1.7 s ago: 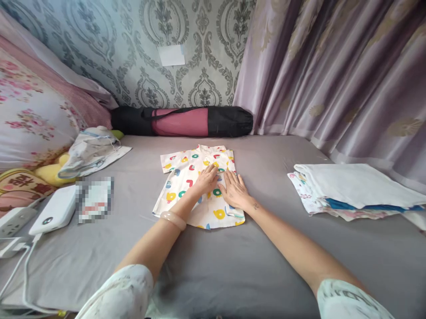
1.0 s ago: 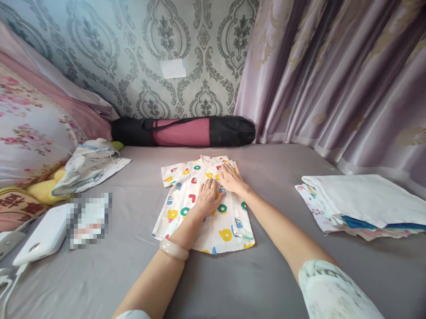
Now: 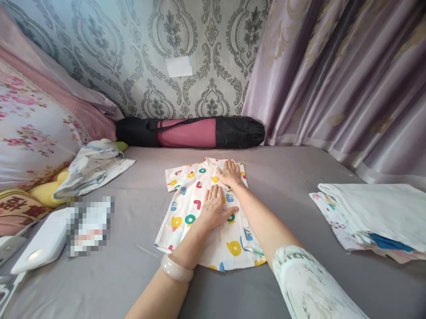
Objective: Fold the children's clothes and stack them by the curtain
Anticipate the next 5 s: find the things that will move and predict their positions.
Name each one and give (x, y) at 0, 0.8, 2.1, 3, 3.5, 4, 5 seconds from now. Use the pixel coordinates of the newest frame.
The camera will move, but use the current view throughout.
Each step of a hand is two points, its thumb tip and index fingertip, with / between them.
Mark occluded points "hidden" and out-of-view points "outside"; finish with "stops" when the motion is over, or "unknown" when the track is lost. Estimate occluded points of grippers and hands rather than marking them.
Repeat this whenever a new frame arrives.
left hand: (237, 208)/(221, 188) (239, 220)/(221, 193) (221, 212)/(215, 201) (195, 193)/(187, 190) (177, 191)/(174, 193) (180, 193)/(176, 197) (180, 196)/(176, 199)
right hand: (218, 168)/(227, 162) (210, 172)/(213, 164) (219, 174)/(221, 167) (231, 207)/(236, 192) (232, 231)/(236, 209) (231, 199)/(230, 203) (195, 166)/(198, 166)

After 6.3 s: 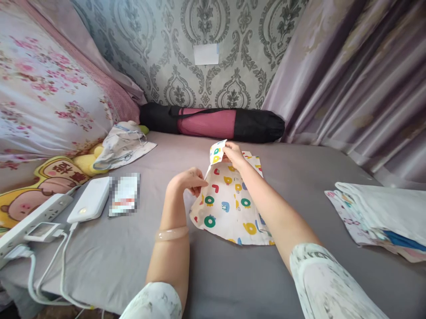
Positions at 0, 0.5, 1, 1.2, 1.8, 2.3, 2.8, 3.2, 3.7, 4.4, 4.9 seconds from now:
white child's shirt with colorful letter print: (231, 195) (238, 198) (239, 198) (238, 200) (237, 199) (238, 200) (239, 199) (239, 198) stops
left hand: (207, 189)/(203, 186) (225, 194)/(218, 193) (218, 193)/(216, 193) (221, 199)/(217, 199) (224, 199)/(217, 198) (226, 198)/(220, 198) (225, 186)/(220, 187) (221, 177)/(218, 180) (203, 165)/(202, 164) (191, 163)/(190, 164) (193, 164)/(191, 165)
right hand: (222, 150)/(219, 144) (237, 161)/(237, 153) (234, 160)/(230, 157) (216, 163)/(215, 160) (214, 158)/(216, 153) (219, 158)/(222, 152) (225, 162)/(227, 155) (221, 164)/(221, 157) (213, 172)/(215, 164) (205, 189)/(209, 177) (202, 206)/(206, 190)

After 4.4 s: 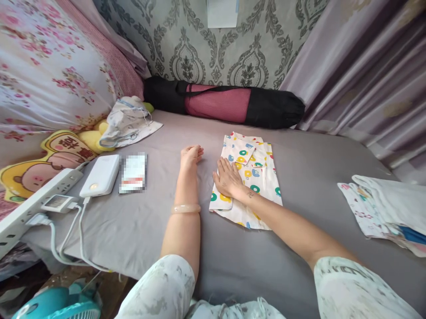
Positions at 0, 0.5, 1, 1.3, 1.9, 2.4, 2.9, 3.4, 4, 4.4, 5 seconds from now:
left hand: (200, 146)/(199, 147) (202, 147)/(201, 148) (203, 147)/(202, 147) (205, 147)/(203, 148) (208, 148)/(205, 148) (210, 149)/(209, 149) (230, 159)/(229, 158) (228, 166)/(231, 164) (230, 220)/(229, 206) (215, 214)/(229, 216) (213, 206)/(228, 207)
right hand: (214, 173)/(218, 161) (211, 190)/(215, 174) (209, 204)/(212, 186) (229, 161)/(230, 152) (243, 147)/(245, 142) (250, 146)/(254, 140) (260, 163)/(261, 153) (263, 201)/(262, 185) (284, 234)/(272, 221) (295, 234)/(272, 225) (290, 224)/(272, 215)

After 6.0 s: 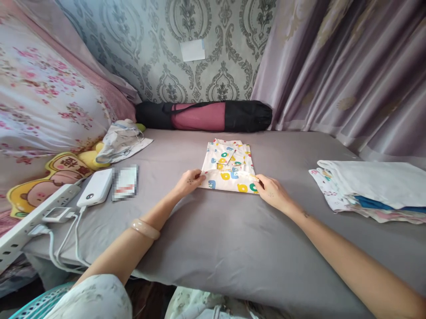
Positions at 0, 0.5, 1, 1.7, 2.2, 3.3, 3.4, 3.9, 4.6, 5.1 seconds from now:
white child's shirt with colorful letter print: (228, 167) (229, 167) (228, 166) (228, 166) (228, 166) (228, 166) (228, 166) (228, 164) (228, 165) (229, 192)
left hand: (206, 177)/(198, 183) (203, 177)/(204, 170) (220, 189)/(221, 177) (221, 188)/(225, 178) (222, 186)/(225, 177) (217, 191)/(217, 177) (218, 191)/(220, 184) (220, 182)/(218, 184) (200, 182)/(211, 179) (194, 215)/(207, 214)
right hand: (256, 182)/(253, 184) (255, 183)/(252, 176) (229, 194)/(225, 181) (231, 192)/(226, 180) (236, 189)/(230, 177) (246, 188)/(240, 175) (242, 190)/(235, 179) (229, 186)/(229, 186) (259, 185)/(243, 179) (278, 222)/(252, 217)

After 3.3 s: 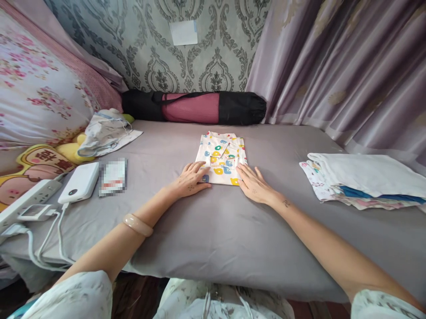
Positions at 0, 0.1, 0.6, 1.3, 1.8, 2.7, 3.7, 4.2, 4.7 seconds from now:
white child's shirt with colorful letter print: (222, 159) (222, 159) (222, 157) (222, 157) (223, 184) (223, 165) (223, 166) (225, 166) (222, 166)
left hand: (210, 184)/(210, 169) (212, 184)/(213, 176) (214, 175)/(211, 177) (193, 175)/(205, 171) (186, 208)/(201, 206) (198, 151)/(200, 155) (199, 156)/(200, 153) (207, 155)/(205, 154) (216, 161)/(216, 154)
right hand: (239, 180)/(234, 168) (235, 182)/(229, 171) (223, 179)/(223, 179) (252, 178)/(236, 172) (270, 212)/(245, 208) (246, 152)/(247, 158) (246, 158)/(245, 155) (245, 156)/(246, 153) (219, 162)/(217, 153)

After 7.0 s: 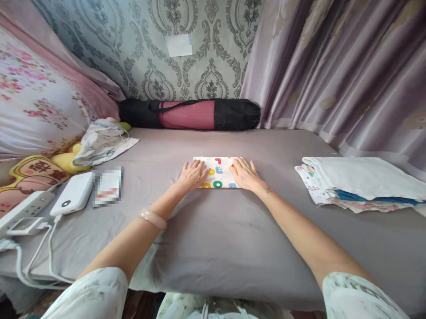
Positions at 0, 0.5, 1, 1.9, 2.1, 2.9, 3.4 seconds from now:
left hand: (208, 169)/(206, 164) (209, 166)/(205, 159) (213, 166)/(210, 159) (211, 168)/(207, 161) (204, 169)/(204, 162) (186, 167)/(189, 159) (185, 167)/(189, 159)

